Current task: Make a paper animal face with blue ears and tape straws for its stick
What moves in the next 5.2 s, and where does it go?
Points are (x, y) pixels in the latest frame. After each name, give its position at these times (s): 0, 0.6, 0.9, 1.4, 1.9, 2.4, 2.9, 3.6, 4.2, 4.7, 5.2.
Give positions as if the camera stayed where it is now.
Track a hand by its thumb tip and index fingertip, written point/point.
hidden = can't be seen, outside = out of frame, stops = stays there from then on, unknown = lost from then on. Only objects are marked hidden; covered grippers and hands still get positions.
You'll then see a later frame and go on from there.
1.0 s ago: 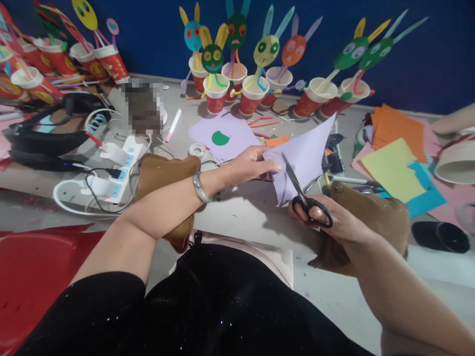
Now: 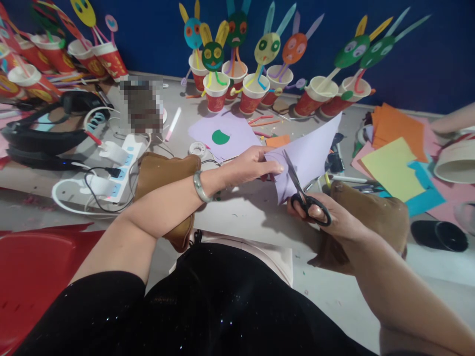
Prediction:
black-handled scissors: (301, 193) (301, 193) (303, 191) (305, 190) (305, 189) (307, 189) (307, 190) (307, 189) (309, 189) (325, 182) (296, 150)
large lavender paper sheet: (307, 156) (293, 159) (293, 161) (302, 161) (293, 167) (283, 171) (283, 171) (280, 172) (278, 176) (281, 182) (285, 176)
left hand: (285, 167)/(274, 170) (287, 170)/(275, 170) (287, 172)/(275, 172) (286, 171)/(275, 172) (290, 168)/(280, 173) (285, 170)/(281, 179) (283, 171)/(279, 182) (283, 177)/(281, 186) (282, 183)/(273, 187) (277, 185)/(266, 187) (273, 182)/(265, 184)
right hand: (312, 208)/(306, 218) (311, 209)/(306, 217) (313, 207)/(311, 214) (310, 205)/(314, 210) (311, 205)/(314, 210) (305, 206)/(317, 208) (302, 205)/(317, 207) (306, 208)/(320, 207) (310, 208)/(330, 204) (329, 200)/(333, 201) (282, 173)/(289, 164)

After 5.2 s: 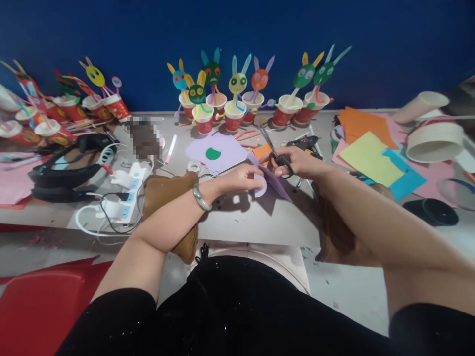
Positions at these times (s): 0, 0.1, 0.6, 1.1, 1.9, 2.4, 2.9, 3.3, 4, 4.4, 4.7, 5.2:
black-handled scissors: (276, 156) (279, 158) (361, 131) (292, 152) (286, 147) (291, 148) (279, 164) (276, 165) (276, 170) (275, 172) stops
large lavender paper sheet: (272, 178) (274, 177) (347, 103) (339, 144) stops
small lavender paper cutout: (260, 185) (260, 184) (251, 162) (256, 164) (262, 161) (265, 159) (250, 144) (251, 144) (252, 147) (253, 150) stops
left hand: (263, 185)/(257, 188) (264, 184)/(258, 187) (257, 161)/(255, 160) (261, 170)/(263, 160) (264, 164)/(254, 153) (272, 161)/(258, 169) (254, 149)/(242, 155) (258, 146)/(241, 156) (256, 154)/(242, 159) (253, 157)/(243, 160) (256, 158)/(244, 161) (258, 158)/(244, 162)
right hand: (268, 176)/(274, 168) (267, 184)/(275, 172) (361, 129)/(367, 126) (270, 163)/(289, 161) (264, 165)/(277, 167) (264, 163)/(279, 171) (274, 181)/(279, 177) (275, 179)/(279, 181) (276, 184)/(280, 185) (278, 187)/(283, 188) stops

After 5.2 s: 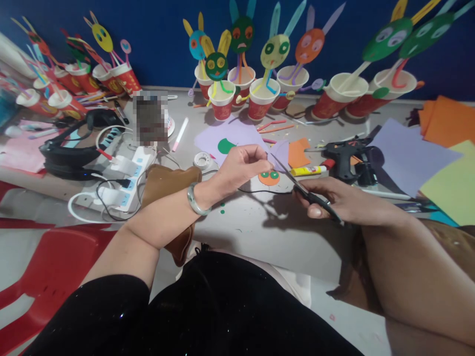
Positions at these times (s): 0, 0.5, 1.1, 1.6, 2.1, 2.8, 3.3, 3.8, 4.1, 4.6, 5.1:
left hand: (280, 165)/(260, 166) (283, 166)/(262, 166) (286, 160)/(262, 163) (285, 160)/(265, 163) (285, 157)/(266, 161) (289, 162)/(265, 168) (289, 163)/(266, 166) (289, 164)/(263, 168) (290, 163)/(265, 168) (286, 161)/(266, 168) (290, 160)/(262, 168)

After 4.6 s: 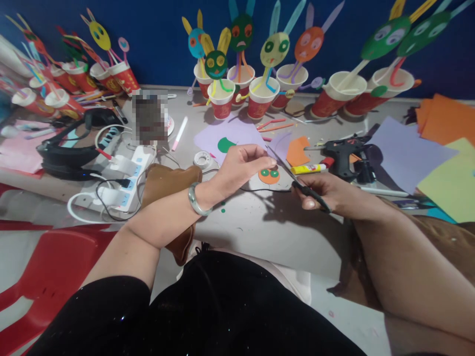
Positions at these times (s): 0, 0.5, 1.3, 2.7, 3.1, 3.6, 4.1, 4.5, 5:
left hand: (287, 159)/(267, 166) (291, 158)/(263, 166) (286, 154)/(264, 164) (278, 152)/(263, 161) (283, 151)/(262, 163) (279, 149)/(261, 159) (284, 154)/(260, 163) (285, 153)/(260, 163) (281, 152)/(259, 161)
right hand: (297, 204)/(306, 199) (297, 203)/(307, 198) (292, 201)/(298, 197) (290, 198)/(298, 197) (291, 198)/(296, 198) (291, 198)/(294, 199) stops

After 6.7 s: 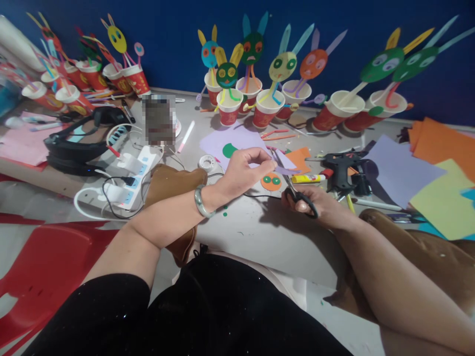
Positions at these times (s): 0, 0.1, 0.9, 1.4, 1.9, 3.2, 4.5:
black-handled scissors: (291, 188) (291, 188) (291, 189) (289, 189) (289, 188) (289, 187) (324, 217)
small lavender paper cutout: (280, 164) (280, 164) (281, 165) (281, 167) (281, 168) (281, 168) (282, 178)
left hand: (281, 164)/(266, 169) (278, 162)/(266, 168) (277, 163)/(267, 169) (278, 166)/(268, 171) (288, 168)/(271, 173) (295, 168)/(273, 173) (285, 184)/(278, 191)
right hand: (295, 206)/(293, 207) (294, 204)/(292, 206) (295, 205)/(292, 207) (295, 205)/(292, 207) (295, 205)/(293, 208) (296, 205)/(293, 208) (326, 218)/(331, 209)

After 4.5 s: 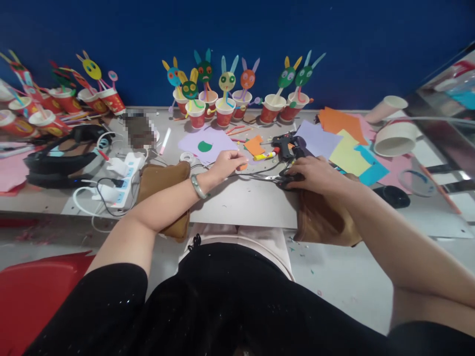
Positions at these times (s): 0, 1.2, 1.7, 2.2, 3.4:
small lavender paper cutout: (247, 160) (247, 189) (249, 194) stops
white marker with brown cap: hidden (313, 160) (308, 173) (300, 197) (283, 204)
left hand: (248, 160)/(244, 164) (247, 225)/(248, 199) (237, 222)/(246, 203) (243, 218)/(246, 198) (262, 211)/(250, 211)
right hand: (284, 182)/(286, 176) (317, 165)/(319, 160) unknown

